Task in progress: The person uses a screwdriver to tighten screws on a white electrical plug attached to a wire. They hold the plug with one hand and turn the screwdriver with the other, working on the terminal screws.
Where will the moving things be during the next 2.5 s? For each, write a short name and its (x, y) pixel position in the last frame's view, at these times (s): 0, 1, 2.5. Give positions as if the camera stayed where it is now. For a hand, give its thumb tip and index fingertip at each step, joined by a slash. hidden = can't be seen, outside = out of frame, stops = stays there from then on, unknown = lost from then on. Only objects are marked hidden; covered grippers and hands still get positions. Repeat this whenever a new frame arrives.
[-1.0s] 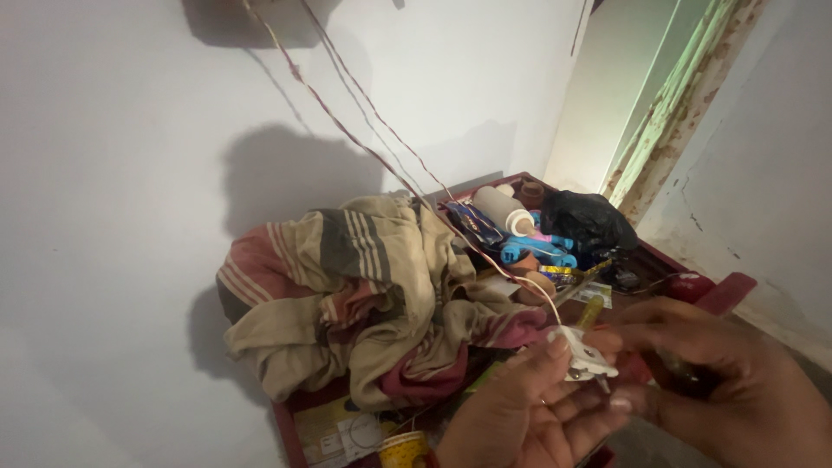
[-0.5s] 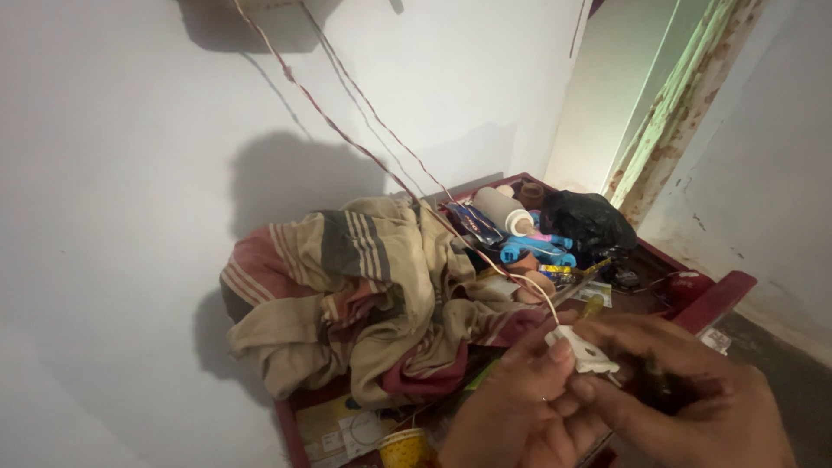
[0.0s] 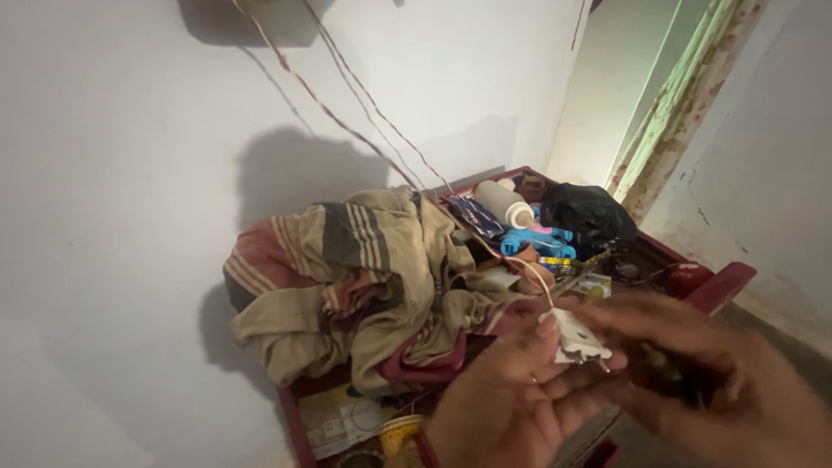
white electrical plug with wire: (578, 338) (594, 319) (597, 321)
small screwdriver: (673, 374) (675, 411) hidden
left hand: (546, 321)/(572, 309) (568, 309)/(585, 286) (562, 314)/(583, 294)
right hand: (623, 403)/(595, 322) (598, 391)/(595, 371) (637, 379)/(635, 340)

